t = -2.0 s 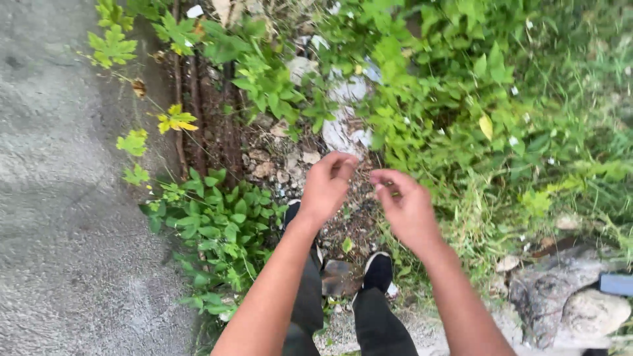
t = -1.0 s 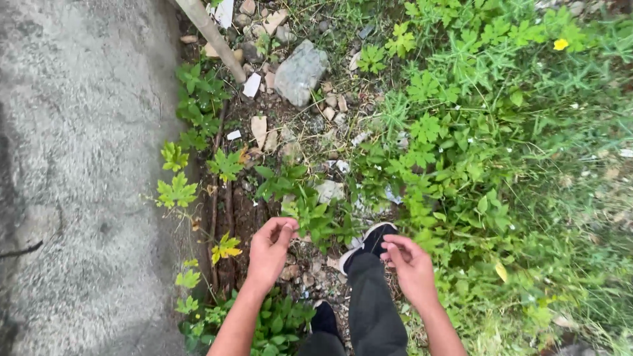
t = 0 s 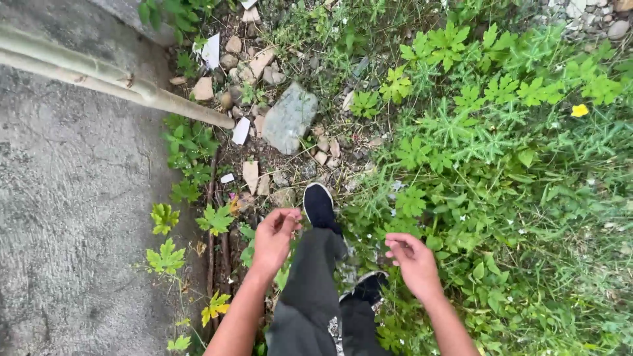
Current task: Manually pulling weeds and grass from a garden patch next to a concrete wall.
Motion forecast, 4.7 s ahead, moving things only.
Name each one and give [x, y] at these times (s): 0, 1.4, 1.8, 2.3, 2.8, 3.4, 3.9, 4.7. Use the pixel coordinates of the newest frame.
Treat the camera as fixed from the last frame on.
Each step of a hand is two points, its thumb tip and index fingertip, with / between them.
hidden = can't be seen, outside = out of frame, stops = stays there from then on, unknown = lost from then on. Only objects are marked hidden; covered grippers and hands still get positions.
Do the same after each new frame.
bunch of green weeds: hidden [319, 21] [319, 21] [311, 25] outside outside outside [282, 4]
left hand: [292, 216]/[300, 215] [329, 109]/[321, 108] [330, 92]/[331, 93] [323, 87]/[329, 90] [323, 22]/[328, 37] [307, 32]/[313, 41] [322, 65]/[322, 61] [325, 72]/[327, 73]
right hand: [394, 249]/[387, 239] [344, 105]/[348, 103] [347, 90]/[342, 79] [350, 89]/[344, 78] [340, 35]/[336, 43] [314, 41]/[311, 28] [336, 72]/[332, 59] [308, 63]/[304, 63]

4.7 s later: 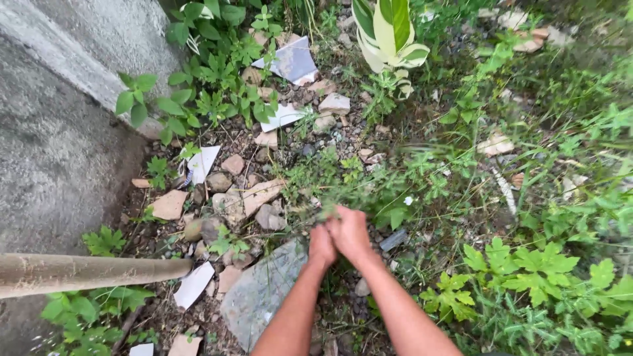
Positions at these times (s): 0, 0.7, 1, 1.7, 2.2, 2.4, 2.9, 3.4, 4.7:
bunch of green weeds: [331, 196] [350, 162] [363, 161] [360, 194] [356, 224] [351, 231] [360, 179] [353, 168] [316, 168]
left hand: [346, 231]/[346, 231] [346, 188]/[353, 197] [360, 185]/[360, 186] [353, 227]/[353, 233] [340, 265]/[338, 257] [340, 260]/[338, 259] [346, 196]/[346, 199] [344, 182]/[361, 203] [318, 189]/[304, 174]
right hand: [327, 223]/[322, 219] [386, 187]/[376, 183] [367, 186]/[362, 184] [352, 246]/[351, 240] [355, 260]/[364, 249] [347, 263]/[354, 263] [353, 216]/[351, 222] [357, 194]/[367, 185] [347, 198]/[344, 191]

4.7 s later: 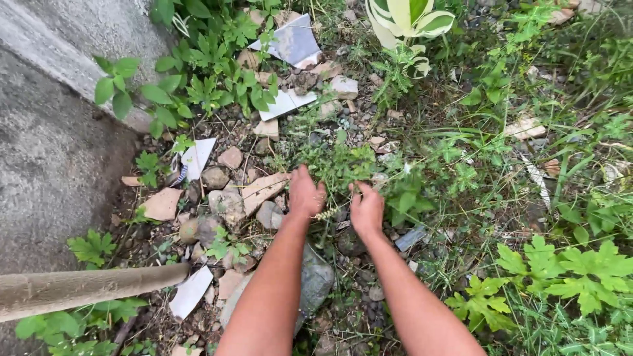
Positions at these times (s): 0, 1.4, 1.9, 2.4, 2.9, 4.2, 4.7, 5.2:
bunch of green weeds: [321, 163] [323, 64] [379, 98] [400, 109] [378, 156] [407, 103] [380, 90] [381, 114]
left hand: [322, 185]/[307, 168] [333, 87]/[331, 91] [370, 138]/[371, 134] [305, 147]/[306, 133] [337, 184]/[341, 168] [335, 122]/[337, 105] [362, 107]/[355, 107] [360, 134]/[355, 121]
right hand: [355, 195]/[352, 186] [373, 152]/[365, 141] [364, 122]/[365, 119] [388, 138]/[382, 144] [372, 186]/[379, 183] [387, 132]/[383, 134] [357, 139]/[378, 112] [370, 144]/[364, 155]

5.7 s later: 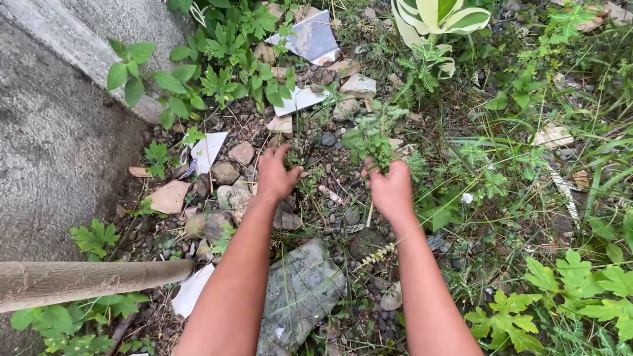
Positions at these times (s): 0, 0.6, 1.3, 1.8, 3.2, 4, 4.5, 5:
bunch of green weeds: [374, 138] [311, 163] [350, 138] [351, 138] [566, 35] [376, 177] [362, 190] [366, 199]
left hand: [301, 169]/[292, 148] [297, 178]/[301, 170] [323, 153]/[328, 153] [343, 155]/[348, 156] [301, 92]/[288, 86] [331, 165]/[336, 161] [327, 147]/[322, 141] [324, 121]/[325, 120]
right hand: [371, 169]/[367, 176] [322, 191]/[316, 172] [340, 172]/[344, 153] [366, 183]/[360, 169] [507, 59]/[486, 72] [376, 212]/[376, 193] [366, 224]/[370, 198] [362, 232]/[369, 208]

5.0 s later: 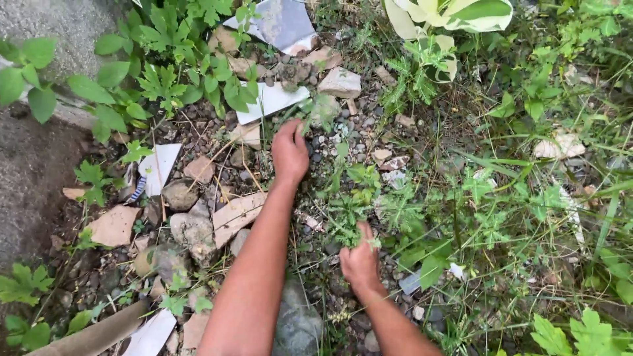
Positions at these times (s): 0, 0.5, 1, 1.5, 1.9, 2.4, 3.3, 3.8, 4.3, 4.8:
bunch of green weeds: [349, 218] [343, 213] [371, 199] [361, 197] [403, 208] [393, 185] [373, 198] [427, 120] [466, 130] [334, 236]
left hand: [298, 129]/[300, 125] [294, 142]/[301, 148] [334, 201]/[335, 202] [347, 237]/[344, 225] [365, 230]/[367, 218] [370, 228]/[370, 207] [368, 229]/[368, 216] [409, 148]/[428, 128] [397, 202]/[400, 215] [313, 265]/[309, 253]
right hand: [346, 257]/[353, 227] [342, 256]/[347, 230] [358, 239]/[365, 218] [365, 241]/[362, 217] [388, 256]/[407, 228] [386, 220]/[389, 212] [378, 243]/[378, 222] [389, 164]/[384, 138] [425, 169]/[434, 139] [325, 274]/[337, 271]

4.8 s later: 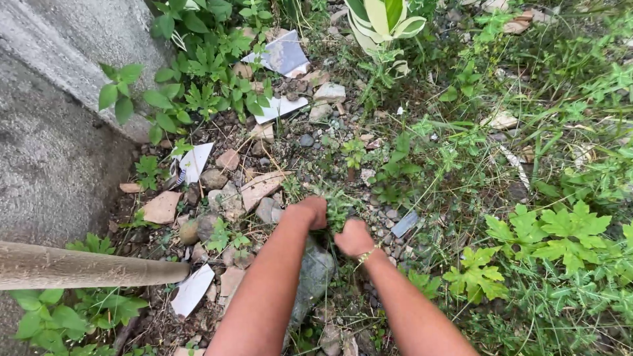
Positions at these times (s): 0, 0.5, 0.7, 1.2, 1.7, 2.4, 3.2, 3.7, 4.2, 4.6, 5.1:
bunch of green weeds: [338, 208] [330, 212] [328, 213] [306, 145] [273, 210] [269, 216] [346, 20] [402, 29] [452, 36] [335, 169] [334, 174]
left hand: [322, 227]/[319, 223] [313, 228]/[312, 228] [310, 231]/[308, 229] [295, 174]/[300, 165] [274, 237]/[270, 248] [267, 242]/[272, 246] outside/[316, 21] [379, 137]/[382, 142] [364, 201]/[352, 203] [331, 204]/[330, 197] [329, 204]/[333, 201]
right hand: [333, 238]/[343, 240] [327, 245]/[331, 246] [328, 243]/[332, 244] [303, 180]/[301, 178] [272, 238]/[284, 233] [282, 246]/[287, 241] [328, 18]/[308, 9] unknown

